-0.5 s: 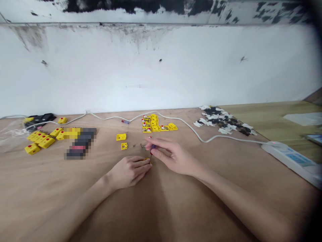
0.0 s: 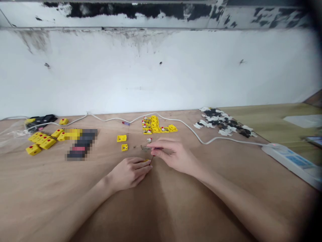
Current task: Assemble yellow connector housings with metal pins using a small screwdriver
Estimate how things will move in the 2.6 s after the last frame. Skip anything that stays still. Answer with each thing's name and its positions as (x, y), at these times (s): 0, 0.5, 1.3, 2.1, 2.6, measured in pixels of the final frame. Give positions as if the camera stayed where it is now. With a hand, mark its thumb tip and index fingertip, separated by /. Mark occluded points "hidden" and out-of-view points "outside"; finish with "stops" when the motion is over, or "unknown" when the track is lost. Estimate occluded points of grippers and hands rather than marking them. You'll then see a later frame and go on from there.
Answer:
small purple-handled screwdriver: (155, 151) (155, 150) (153, 151) (151, 158) (150, 157)
right hand: (154, 151)/(147, 146) (154, 150)/(149, 147) (157, 151)/(163, 153) (155, 157)/(162, 161) (150, 153)/(153, 156)

